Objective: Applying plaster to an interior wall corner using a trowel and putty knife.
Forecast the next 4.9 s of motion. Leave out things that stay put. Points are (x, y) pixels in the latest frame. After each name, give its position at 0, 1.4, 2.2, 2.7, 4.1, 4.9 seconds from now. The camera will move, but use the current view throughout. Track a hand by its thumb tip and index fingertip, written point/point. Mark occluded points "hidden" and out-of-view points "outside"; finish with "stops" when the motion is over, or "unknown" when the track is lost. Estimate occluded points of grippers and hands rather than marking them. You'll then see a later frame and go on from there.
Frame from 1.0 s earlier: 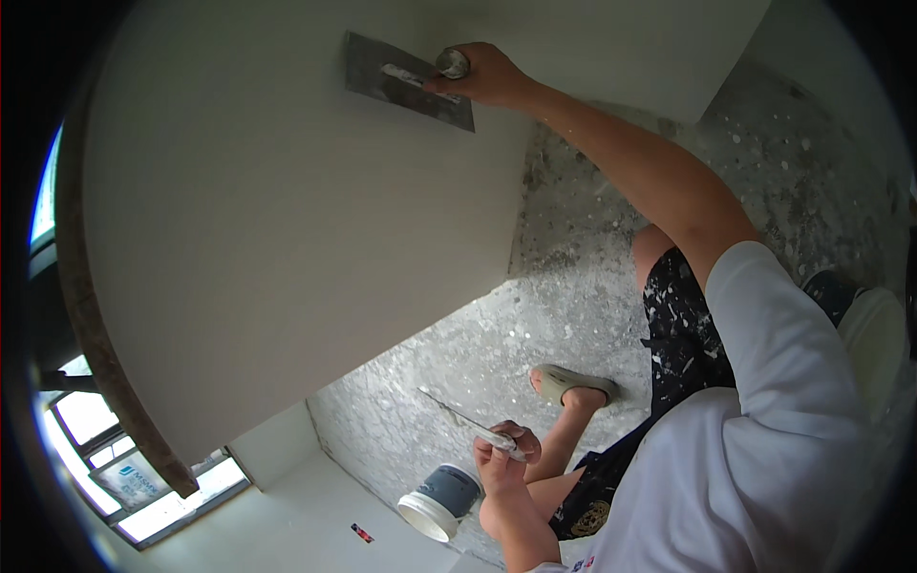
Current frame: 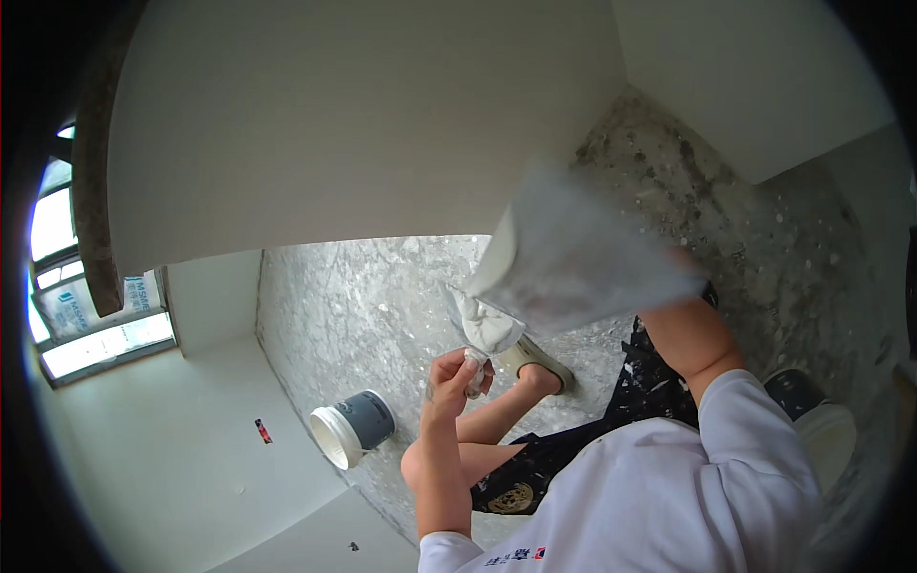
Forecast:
rectangular steel plastering trowel: (580, 258) (484, 195) (630, 309) (619, 109) (488, 254) (698, 220)
wide triangular putty knife: (484, 329) (424, 367) (533, 329) (491, 326) (453, 358) (527, 310)
left hand: (465, 363)/(482, 366) (441, 391)/(466, 381) (509, 355)/(522, 365) (487, 357)/(510, 351) (471, 384)/(494, 375) (510, 353)/(525, 362)
right hand: (528, 270)/(519, 254) (500, 204)/(507, 197) (619, 273)/(605, 271) (630, 126)/(632, 119) (501, 264)/(500, 254) (643, 186)/(632, 189)

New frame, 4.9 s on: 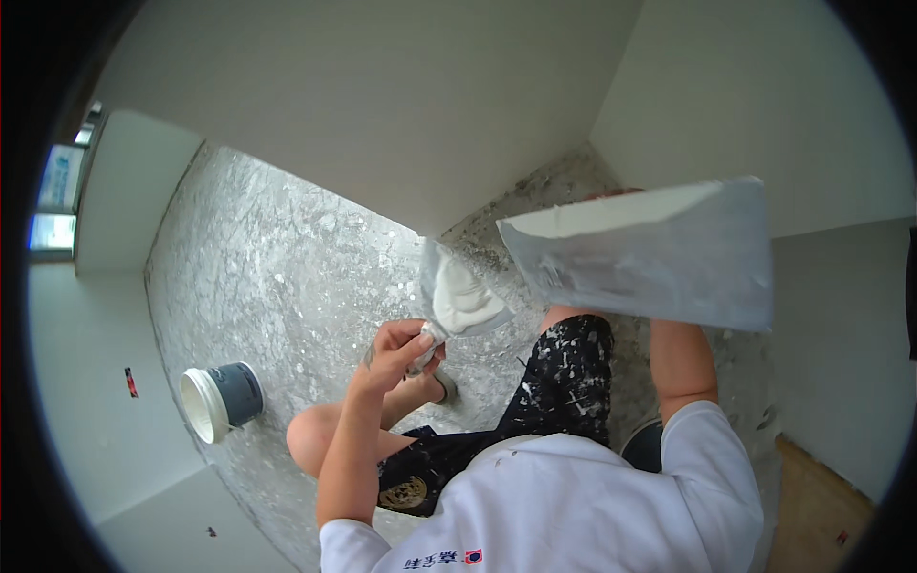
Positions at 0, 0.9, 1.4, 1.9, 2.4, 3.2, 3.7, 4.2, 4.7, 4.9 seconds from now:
rectangular steel plastering trowel: (642, 255) (458, 272) (437, 265) (681, 266) (622, 249) (626, 170) (665, 130) (717, 52) outside (746, 138)
wide triangular putty knife: (456, 298) (279, 296) (283, 296) (508, 347) (473, 315) (445, 348) (458, 338) (495, 322) (489, 326) (523, 336)
left hand: (430, 335)/(440, 348) (288, 348)/(318, 322) (293, 346)/(320, 322) (468, 381)/(474, 389) (447, 356)/(466, 364) (426, 370)/(431, 363) (428, 371)/(447, 374) (439, 382)/(464, 386) (434, 387)/(459, 389) (462, 397)/(486, 381)
right hand: (607, 217)/(595, 216) (439, 288)/(448, 275) (431, 304)/(435, 271) (703, 304)/(669, 272) (624, 235)/(609, 259) (594, 173)/(612, 176) (622, 131)/(652, 132) (683, 49)/(703, 68) (759, 28)/(771, 25) (780, 184)/(784, 155)

